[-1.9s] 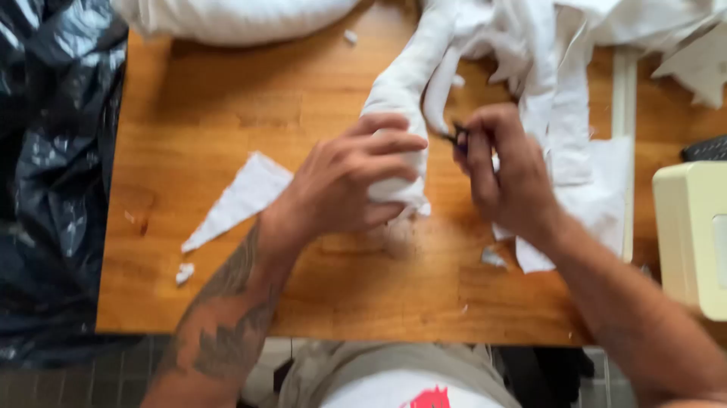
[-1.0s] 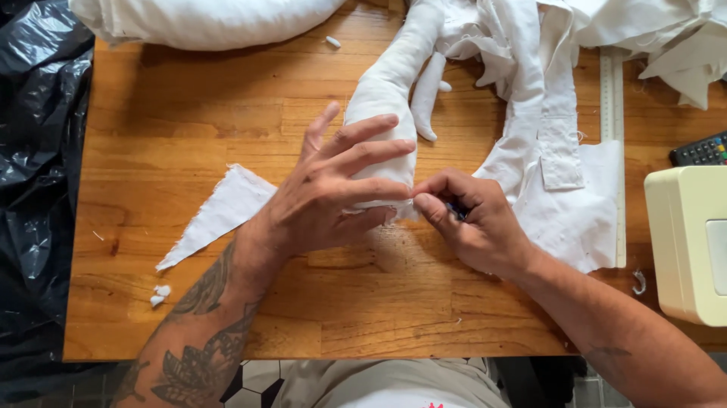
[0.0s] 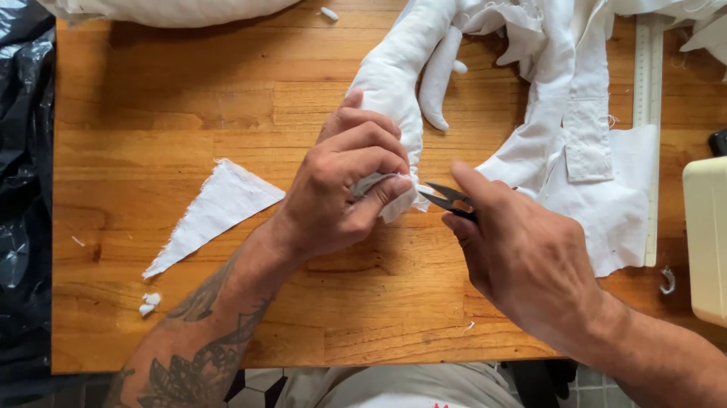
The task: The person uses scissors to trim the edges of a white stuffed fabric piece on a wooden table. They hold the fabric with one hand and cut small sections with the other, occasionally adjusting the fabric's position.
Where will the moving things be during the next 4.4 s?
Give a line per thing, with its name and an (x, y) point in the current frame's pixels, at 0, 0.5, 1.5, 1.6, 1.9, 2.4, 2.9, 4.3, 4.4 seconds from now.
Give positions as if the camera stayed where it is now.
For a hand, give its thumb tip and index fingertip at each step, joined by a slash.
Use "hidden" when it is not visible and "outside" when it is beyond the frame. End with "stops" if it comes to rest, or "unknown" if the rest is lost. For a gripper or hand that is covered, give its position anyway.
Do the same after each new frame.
blue-handled thread snips: (457, 203) (446, 200) (441, 193) (442, 193) (463, 188) (475, 182) (443, 199) (432, 189) (430, 187)
right hand: (452, 216)/(462, 167) (456, 212)/(457, 188) (446, 204)/(446, 181) (448, 203)/(448, 183) (449, 198)/(466, 172) (449, 192)/(466, 154) (448, 206)/(448, 182) (436, 198)/(440, 179) (436, 199)/(440, 177)

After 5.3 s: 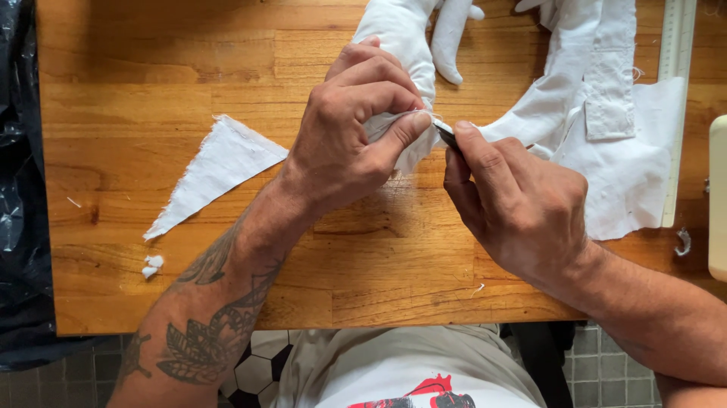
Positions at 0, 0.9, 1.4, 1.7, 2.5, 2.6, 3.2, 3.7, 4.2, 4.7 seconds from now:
white stuffed fabric limb: (396, 36) (398, 33) (398, 31) (397, 28) (407, 29) (413, 28) (420, 20) (419, 29) (413, 32) (414, 34)
blue-handled thread snips: (448, 136) (445, 136) (448, 141) (446, 138) (474, 137) (476, 135) (473, 116) (469, 133) (438, 186) (442, 175)
left hand: (433, 111)/(419, 123) (433, 111)/(419, 120) (434, 108)/(420, 120) (434, 108)/(417, 120) (440, 144)/(428, 139) (439, 164)/(418, 130) (449, 146)/(428, 151) (435, 169)/(421, 169) (433, 175)/(408, 176) (431, 183)/(402, 184)
right hand: (452, 146)/(461, 126) (449, 147)/(458, 125) (452, 148)/(461, 128) (451, 146)/(459, 123) (443, 144)/(452, 152) (446, 142)/(451, 151) (457, 131)/(454, 143) (450, 135)/(450, 148) (447, 196)/(440, 223) (451, 184)/(450, 214)

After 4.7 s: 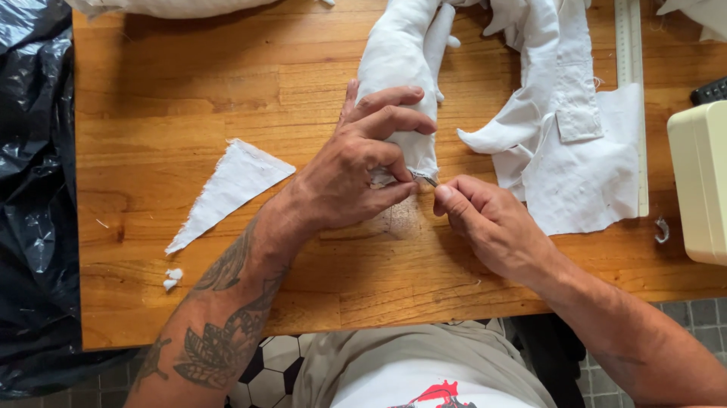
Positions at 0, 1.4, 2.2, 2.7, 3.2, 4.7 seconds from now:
white stuffed fabric limb: (398, 65) (398, 61) (398, 63) (389, 51) (394, 47) (389, 51)
blue-handled thread snips: (433, 184) (431, 182) (439, 176) (437, 123) (438, 120) (405, 163)
left hand: (423, 190)/(396, 191) (420, 189)/(397, 201) (412, 190)/(396, 199) (392, 169)/(380, 170) (405, 153)/(397, 159) (401, 164)/(382, 172)
right hand: (441, 190)/(442, 218) (438, 186)/(447, 218) (418, 180)/(422, 163) (411, 145)/(424, 152) (413, 146)/(425, 151) (412, 166)/(428, 198)

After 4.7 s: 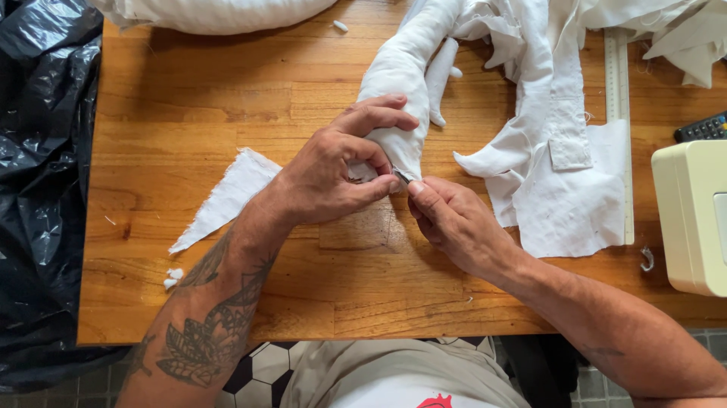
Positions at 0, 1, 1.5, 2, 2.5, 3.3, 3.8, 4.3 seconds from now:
blue-handled thread snips: (406, 180) (404, 180) (404, 183) (429, 163) (405, 188) stops
left hand: (402, 180)/(384, 187) (401, 182)/(381, 189) (399, 183)/(383, 192) (394, 185)/(379, 199) stops
right hand: (413, 183)/(426, 215) (410, 184)/(424, 219) (411, 187)/(425, 222) (436, 166)/(446, 205) (413, 192)/(432, 221) (411, 191)/(438, 217) (413, 192)/(444, 217) (409, 190)/(437, 216)

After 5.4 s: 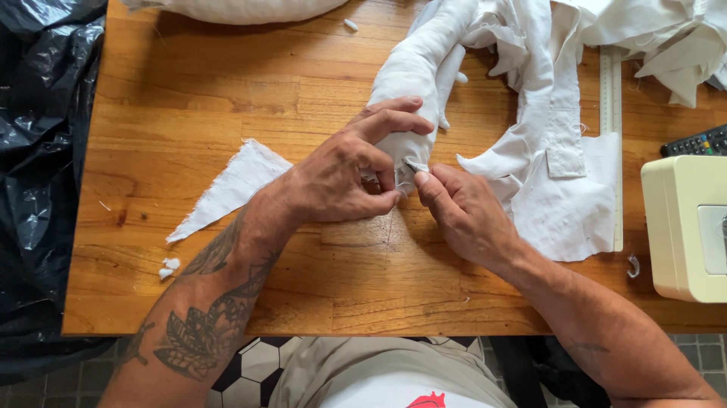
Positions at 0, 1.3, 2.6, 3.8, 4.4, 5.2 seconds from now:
white stuffed fabric limb: (408, 78) (406, 78) (422, 72) (414, 147) (414, 162) (409, 171)
blue-handled thread snips: (413, 169) (406, 180) (442, 189) (444, 203) (410, 245) (406, 238)
left hand: (402, 191)/(380, 203) (396, 192)/(381, 202) (393, 188)/(395, 202) (389, 249)/(383, 245) (391, 259)/(385, 254) (393, 269)/(389, 263)
right hand: (422, 174)/(436, 205) (415, 182)/(437, 207) (404, 191)/(424, 174) (408, 210)/(412, 212) (421, 258)/(412, 281) (418, 247)/(410, 272)

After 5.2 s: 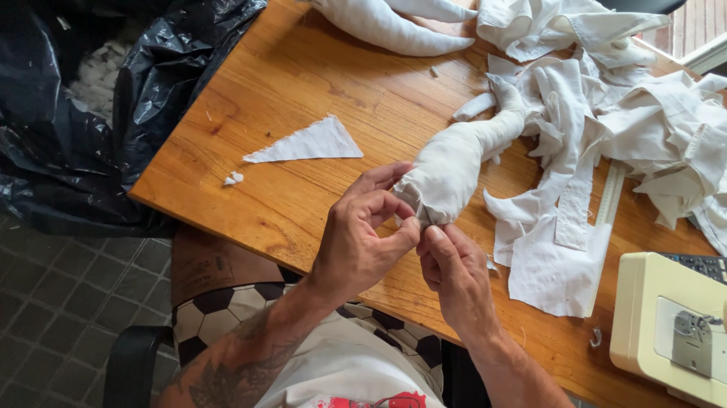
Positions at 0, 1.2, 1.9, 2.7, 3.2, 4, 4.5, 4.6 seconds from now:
white stuffed fabric limb: (458, 155) (461, 155) (461, 156) (467, 151) (463, 145) (464, 141) (465, 144) (469, 144)
blue-handled thread snips: (426, 221) (429, 217) (430, 215) (456, 205) (458, 181) (428, 191) stops
left hand: (418, 223)/(415, 221) (412, 228)/(409, 230) (414, 231)/(408, 229) (410, 224)/(400, 221) (414, 203)/(402, 207) (414, 191)/(407, 195) (412, 188)/(403, 194) (414, 193)/(407, 200)
right hand: (433, 230)/(418, 251) (436, 227)/(422, 247) (437, 224)/(425, 247) (428, 203)/(440, 201) (424, 190)/(428, 191) (432, 193)/(429, 222) (430, 194)/(430, 223) (433, 190)/(430, 219)

